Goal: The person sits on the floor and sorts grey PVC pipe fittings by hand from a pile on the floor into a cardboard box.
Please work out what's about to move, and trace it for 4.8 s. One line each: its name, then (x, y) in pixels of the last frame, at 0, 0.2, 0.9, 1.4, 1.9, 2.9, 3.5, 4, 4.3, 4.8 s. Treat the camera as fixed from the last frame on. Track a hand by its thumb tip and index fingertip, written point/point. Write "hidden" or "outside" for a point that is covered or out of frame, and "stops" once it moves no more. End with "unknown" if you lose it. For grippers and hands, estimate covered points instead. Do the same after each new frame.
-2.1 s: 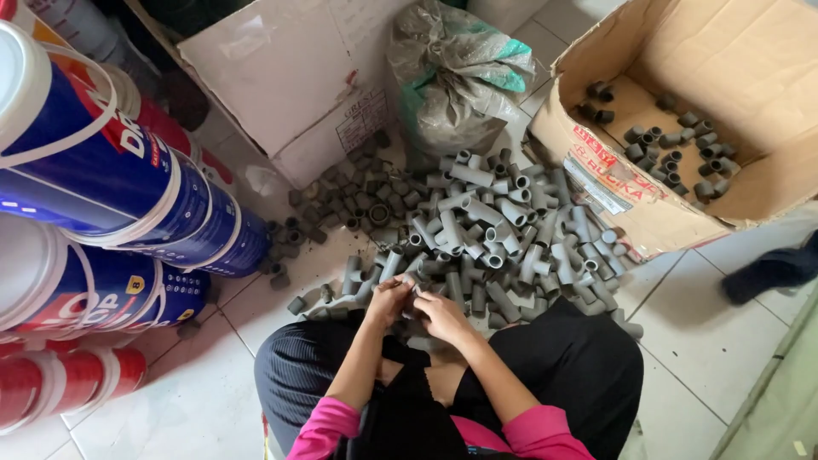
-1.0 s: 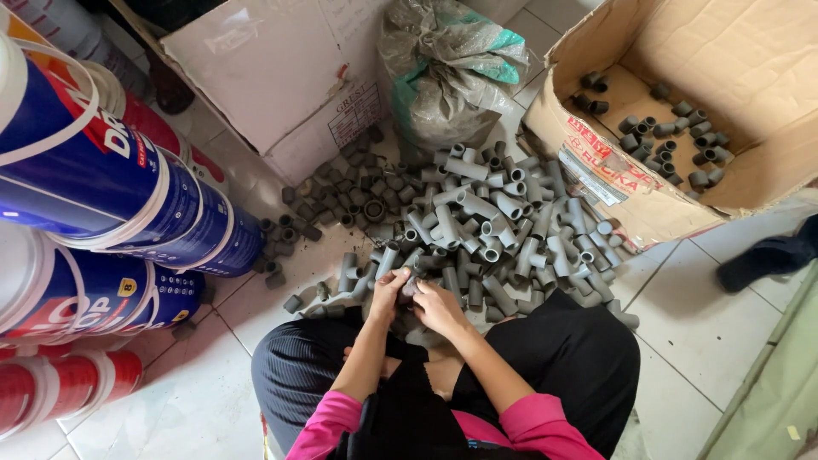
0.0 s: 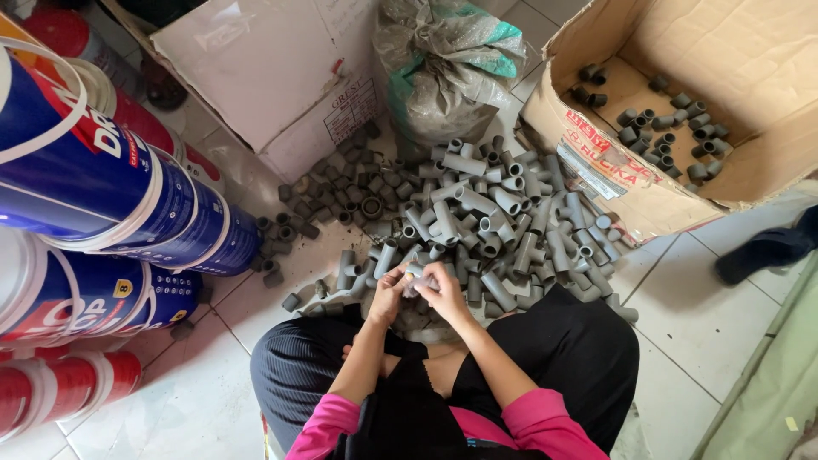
small greyish-pink rag: (413, 289) (413, 294) (417, 289) (414, 297) (439, 275) (463, 264) (450, 266) (428, 269) (439, 278) (432, 272)
left hand: (414, 272)/(415, 264) (411, 272)/(414, 270) (414, 270)/(415, 265) (415, 270)/(411, 274) (420, 271)/(409, 258) (417, 289)/(409, 271) (415, 276)/(408, 268) (425, 280)/(421, 276) (432, 287)/(431, 284) (433, 286)/(431, 280)
right hand: (418, 285)/(425, 274) (421, 287)/(420, 289) (418, 290)/(426, 286) (423, 290)/(422, 292) (437, 280)/(438, 274) (459, 271)/(470, 249) (450, 265)/(455, 253) (428, 277)/(436, 267) (428, 278)/(434, 271) (432, 276)/(433, 274)

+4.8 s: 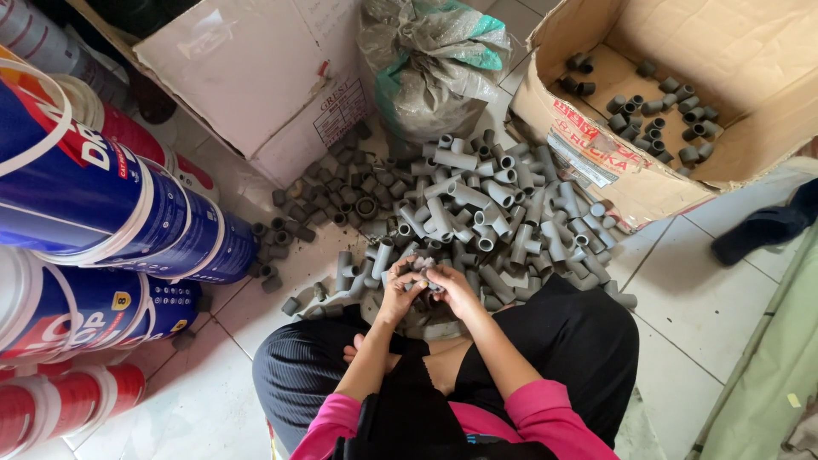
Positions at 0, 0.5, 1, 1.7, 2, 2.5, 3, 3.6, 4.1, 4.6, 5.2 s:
small greyish-pink rag: (426, 268) (426, 262) (425, 267) (430, 276) (431, 279) (431, 275) (436, 272) (426, 253) (427, 264) (429, 271) (408, 269)
grey PVC elbow fitting: (421, 280) (432, 280) (425, 281) (419, 278) (420, 282) (423, 282) (438, 288) (425, 277) (425, 277) (419, 282) (401, 281)
left hand: (427, 281)/(425, 276) (426, 281)/(427, 277) (432, 289)/(429, 280) (433, 290)/(429, 283) (434, 292)/(430, 286) (432, 290)/(429, 286) (440, 300)/(436, 292) (424, 278)/(425, 280) (431, 283)/(424, 272) (429, 293)/(421, 273) (403, 268)/(404, 262)
right hand: (426, 272)/(427, 271) (431, 268)/(431, 270) (426, 272)/(426, 271) (424, 279)/(424, 268) (426, 274)/(427, 271) (419, 277)/(424, 270) (429, 270)/(436, 270) (431, 268)/(429, 261) (431, 267)/(429, 262) (422, 276)/(435, 258) (400, 314)/(401, 300)

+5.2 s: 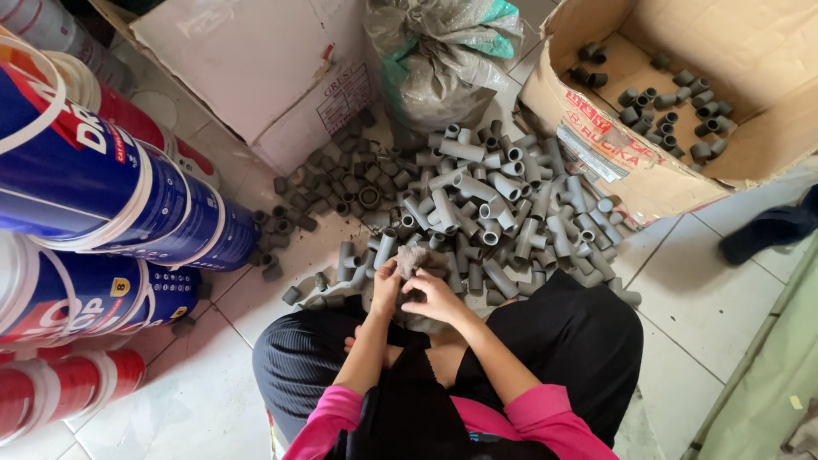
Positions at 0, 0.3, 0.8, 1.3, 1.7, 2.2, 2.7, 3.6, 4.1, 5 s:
small greyish-pink rag: (410, 262) (414, 282) (401, 271) (417, 265) (434, 261) (451, 242) (451, 242) (463, 230) (452, 238) (434, 261)
grey PVC elbow fitting: (403, 273) (413, 258) (394, 267) (400, 260) (376, 252) hidden hidden hidden hidden hidden
left hand: (405, 261)/(407, 255) (410, 262)/(408, 244) (405, 263)/(400, 254) (409, 264)/(408, 252) (386, 256)/(372, 249) (413, 281)/(407, 253) (388, 275)/(379, 245) (390, 272)/(393, 254) (386, 272)/(388, 256) (275, 289)/(279, 286)
right hand: (401, 308)/(403, 293) (450, 259)/(430, 245) (411, 301)/(400, 262) (414, 283)/(432, 240) (421, 266)/(435, 241) (413, 276)/(418, 259) (413, 283)/(413, 265) (455, 246)/(452, 244) (463, 235)/(470, 219) (453, 261)/(454, 244)

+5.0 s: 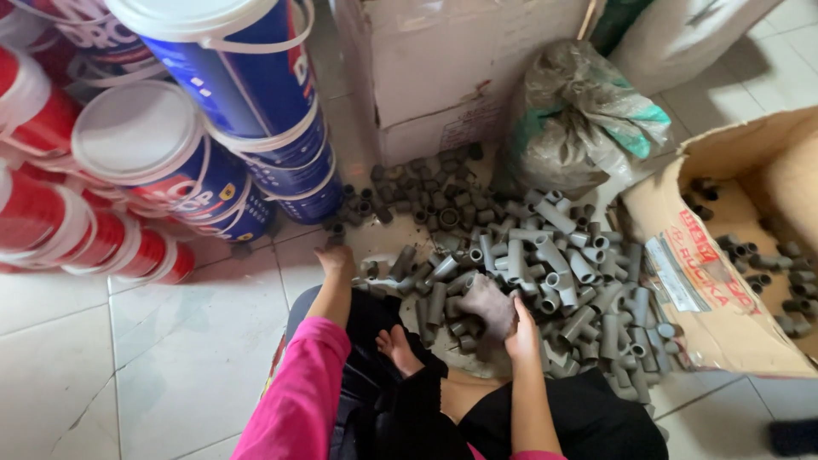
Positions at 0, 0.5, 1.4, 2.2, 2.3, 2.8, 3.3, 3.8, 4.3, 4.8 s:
small greyish-pink rag: (487, 304) (486, 300) (483, 316) (475, 313) (484, 317) (492, 300) (516, 298) (511, 306) (502, 301) (479, 310)
grey PVC elbow fitting: hidden (478, 278) (500, 287) (497, 286) (499, 288) (482, 280) hidden hidden hidden hidden
grey PVC elbow fitting: hidden hidden hidden hidden hidden hidden hidden hidden (460, 289) (478, 293)
left hand: (340, 259)/(343, 258) (480, 279)/(475, 281) (490, 284)/(491, 271) (500, 282)/(499, 272) (501, 291)/(505, 275) (492, 286)/(479, 277) (461, 296)/(460, 277) (457, 299)/(461, 281) (475, 300)/(466, 279) (477, 297)/(473, 288)
right hand: (509, 312)/(516, 297) (497, 301)/(497, 288) (495, 301)/(500, 288) (492, 301)/(495, 292) (492, 300)/(493, 291) (490, 309)/(484, 301) (517, 310)/(521, 294) (505, 311)/(514, 304) (496, 309)/(506, 301) (471, 319)/(474, 314)

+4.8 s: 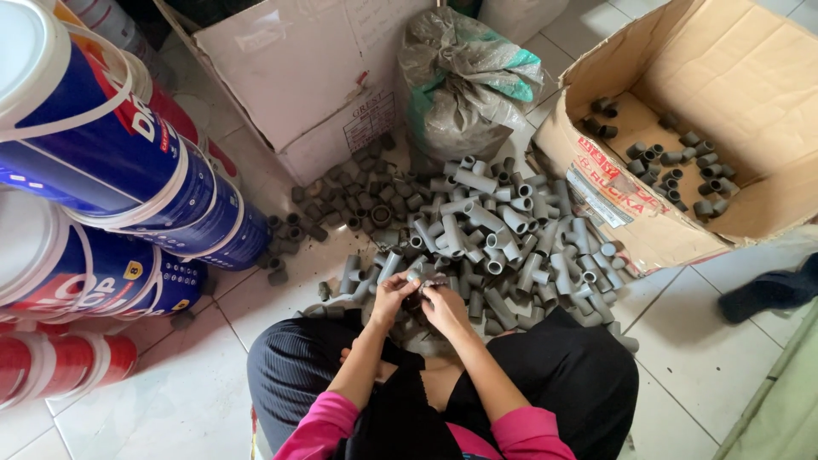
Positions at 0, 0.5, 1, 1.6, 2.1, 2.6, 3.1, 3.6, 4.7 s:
small greyish-pink rag: (428, 289) (422, 299) (422, 296) (419, 294) (444, 267) (429, 271) (432, 292) (437, 286) (438, 278)
grey PVC elbow fitting: hidden hidden hidden hidden hidden (406, 284) (418, 290) (423, 288) (425, 284)
left hand: (418, 279)/(413, 271) (419, 278)/(419, 264) (416, 274)/(414, 260) (419, 276)/(409, 275) (397, 291)/(385, 277) (413, 297)/(407, 276) (422, 302)/(423, 283) (428, 300)/(425, 279) (428, 291)/(426, 291)
right hand: (420, 301)/(422, 296) (419, 285)/(420, 288) (419, 293)/(421, 286) (413, 294)/(416, 288) (444, 277)/(449, 277) (429, 282)/(427, 282) (431, 282)/(430, 277) (444, 279)/(442, 277) (430, 290)/(439, 282)

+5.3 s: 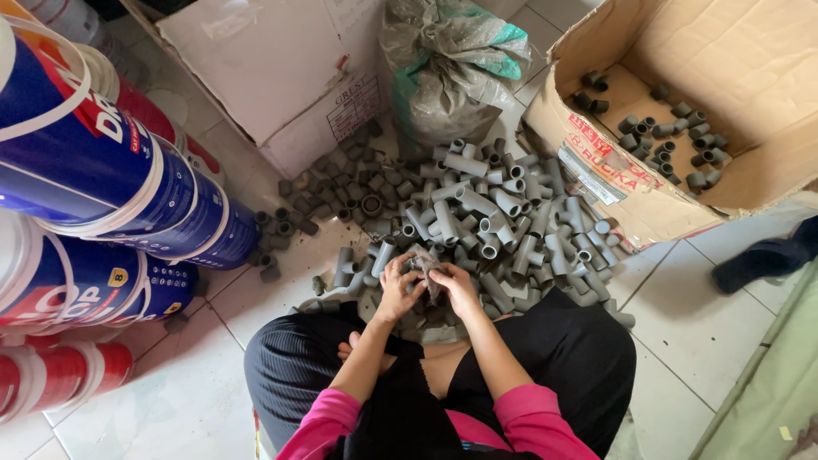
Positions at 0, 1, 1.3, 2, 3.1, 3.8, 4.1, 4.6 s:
small greyish-pink rag: (428, 270) (428, 246) (421, 254) (422, 253) (458, 249) (456, 259) (455, 264) (454, 270)
grey PVC elbow fitting: hidden hidden hidden hidden hidden hidden (452, 245) (653, 152)
left hand: (428, 284)/(424, 278) (428, 271)/(425, 268) (421, 271)/(418, 270) (429, 279)/(423, 273) (396, 265)/(409, 264) (360, 257)/(357, 251) (380, 264)/(375, 258) (388, 266)/(385, 259)
right hand: (425, 272)/(429, 267) (426, 262)/(434, 248) (415, 269)/(417, 253) (427, 259)/(429, 254) (452, 270)/(456, 242) (404, 286)/(403, 270) (442, 255)/(456, 239) (626, 173)/(674, 157)

